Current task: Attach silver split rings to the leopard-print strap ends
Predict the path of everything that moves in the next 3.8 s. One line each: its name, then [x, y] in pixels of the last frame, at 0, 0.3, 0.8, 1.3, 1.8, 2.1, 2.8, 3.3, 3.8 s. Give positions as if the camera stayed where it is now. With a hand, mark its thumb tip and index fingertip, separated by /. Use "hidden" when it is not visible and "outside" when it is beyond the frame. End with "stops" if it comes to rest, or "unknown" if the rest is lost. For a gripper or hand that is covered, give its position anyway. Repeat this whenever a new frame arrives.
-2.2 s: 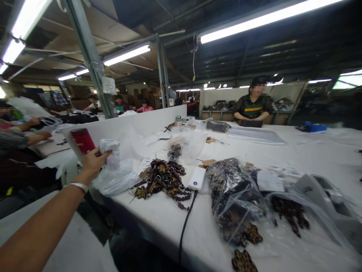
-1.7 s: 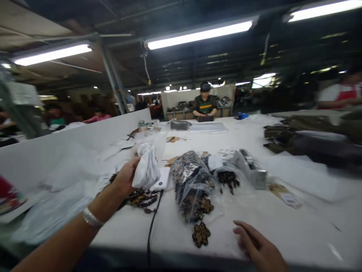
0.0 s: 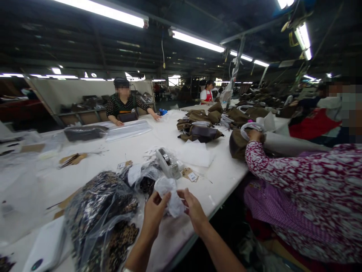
white tissue paper wrapper: [170, 195] [165, 200] [159, 208] [156, 208] [160, 204] [151, 206] [155, 200] [171, 196] hidden
bunch of silver rings: hidden hidden hidden hidden [160, 224] [156, 227] [153, 215] [163, 221] [156, 213]
left hand: [171, 192]/[169, 188] [164, 201]/[164, 195] [153, 215]/[151, 205] [152, 202]/[157, 197] [151, 202]/[154, 199] unknown
right hand: [182, 190]/[176, 192] [164, 207]/[167, 192] [162, 207]/[160, 205] [154, 203]/[152, 203] [165, 183]/[166, 181] [156, 185]/[158, 183] [155, 180]/[156, 178] [188, 176]/[189, 173] unknown

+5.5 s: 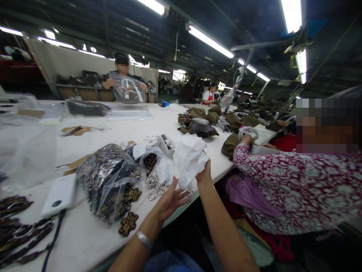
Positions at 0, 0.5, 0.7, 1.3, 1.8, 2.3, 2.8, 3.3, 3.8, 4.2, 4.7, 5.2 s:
white tissue paper wrapper: [189, 160] [207, 178] [219, 199] hidden hidden hidden hidden hidden hidden hidden hidden hidden
silver split ring: hidden hidden hidden [189, 183] [188, 185] [178, 200] [167, 211] [165, 212] [166, 216] [152, 228] hidden hidden
leopard-print flower charm: [128, 224] [128, 224] [128, 224] [128, 224] [128, 224] [128, 224] [128, 224] [128, 224] [129, 222] [130, 222] [137, 221] [138, 220]
left hand: [177, 179]/[185, 180] [172, 175]/[172, 172] [194, 187]/[190, 178] [176, 199]/[178, 195] [174, 208]/[179, 206] [172, 203]/[173, 200] [166, 214]/[166, 209] [161, 212]/[162, 207] [143, 217]/[147, 209] [125, 235]/[123, 226] [133, 232]/[130, 223] [130, 229]/[124, 221]
right hand: [200, 148]/[190, 148] [226, 165]/[213, 166] [234, 187]/[223, 188] [217, 217]/[211, 213] [188, 187]/[187, 183] [176, 201]/[175, 202] [170, 210]/[166, 212] [171, 206]/[164, 211] [168, 214]/[165, 211] [151, 224]/[147, 227] [143, 223]/[139, 228] [144, 222]/[140, 227]

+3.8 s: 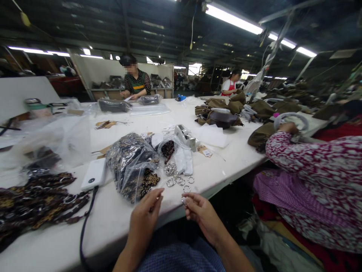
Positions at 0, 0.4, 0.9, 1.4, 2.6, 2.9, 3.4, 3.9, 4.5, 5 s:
silver split ring: [184, 200] [169, 209] hidden hidden [170, 208] [174, 205] [184, 180] [191, 171] [196, 163] [179, 163]
leopard-print flower charm: [149, 204] [150, 203] [156, 203] [157, 203] [169, 212] [173, 209] [182, 190] [185, 182] [187, 173] [183, 189]
dark braided strap: hidden hidden hidden hidden hidden hidden hidden hidden [169, 153] [177, 177]
left hand: [161, 199]/[164, 192] [145, 213]/[143, 205] [152, 211]/[149, 202] [148, 208]/[143, 200] [165, 211]/[165, 210] [170, 206]/[169, 201] [183, 181]/[179, 178] [165, 161]/[172, 159] [173, 149]/[174, 150] [174, 167]/[175, 166]
right hand: [186, 199]/[183, 196] [168, 206]/[165, 208] [161, 204]/[157, 208] [161, 203]/[158, 208] [170, 201]/[167, 209] [176, 200]/[173, 207] [187, 182]/[180, 180] [190, 169]/[183, 170] [195, 159]/[189, 163] [180, 157]/[177, 164]

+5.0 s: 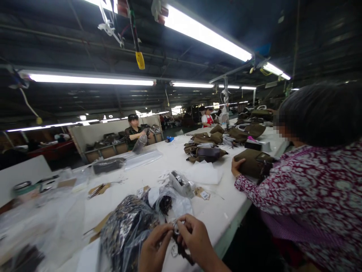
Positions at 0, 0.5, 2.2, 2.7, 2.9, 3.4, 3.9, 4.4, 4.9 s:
leopard-print flower charm: hidden hidden [155, 248] [159, 249] [157, 245] [168, 236] [170, 239] hidden hidden
right hand: [177, 220]/[176, 227] [174, 223]/[175, 230] [185, 227]/[182, 227] [181, 232]/[177, 233] [181, 228]/[178, 230] [172, 229]/[171, 233] [174, 230]/[174, 237] [178, 244]/[175, 244] [177, 246]/[175, 250]

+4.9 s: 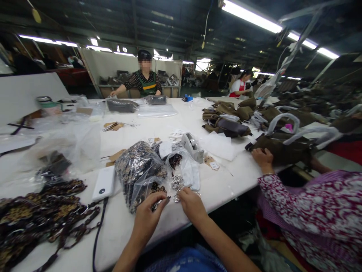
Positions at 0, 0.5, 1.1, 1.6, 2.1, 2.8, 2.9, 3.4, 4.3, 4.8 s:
leopard-print flower charm: hidden hidden hidden [175, 213] [179, 211] [188, 191] [194, 181] hidden hidden hidden
silver split ring: [177, 198] [177, 196] [177, 199] [178, 199] [181, 201] [186, 187] [190, 185] [198, 181] [189, 184] [186, 188]
dark braided strap: hidden hidden hidden hidden hidden hidden hidden [176, 163] [184, 199] [184, 200]
left hand: [166, 200]/[167, 200] [168, 200]/[170, 201] [171, 204]/[175, 205] [173, 206]/[177, 206] [176, 205]/[178, 206] [186, 191]/[185, 188] [186, 182]/[184, 178] [176, 163]/[177, 163] [185, 188]/[184, 186] [183, 190]/[182, 189]
right hand: [179, 197]/[177, 199] [179, 194]/[177, 195] [179, 200]/[179, 197] [181, 197]/[180, 193] [183, 195]/[181, 197] [190, 187]/[188, 191] [193, 185]/[190, 188] [200, 178]/[198, 182] [191, 178]/[190, 183] [189, 183]/[189, 188]

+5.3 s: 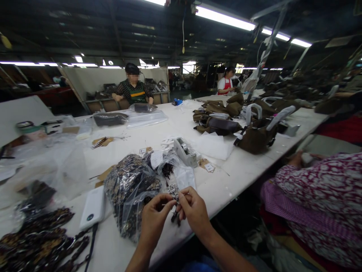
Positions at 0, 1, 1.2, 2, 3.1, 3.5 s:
leopard-print flower charm: hidden [188, 213] [190, 215] [193, 213] [185, 206] [186, 200]
silver split ring: [178, 199] [176, 187] [176, 188] [214, 183] [191, 213] [191, 213]
dark braided strap: [176, 215] [178, 209] [179, 210] [209, 189] [200, 223] hidden
left hand: [175, 201]/[172, 200] [175, 193]/[177, 192] [175, 191]/[175, 188] [194, 219]/[195, 207] [182, 210]/[181, 202] [179, 206]/[180, 203]
right hand: [179, 193]/[180, 197] [178, 184]/[177, 187] [179, 184]/[178, 186] [217, 178]/[214, 177] [190, 204]/[187, 205] [191, 199]/[190, 201]

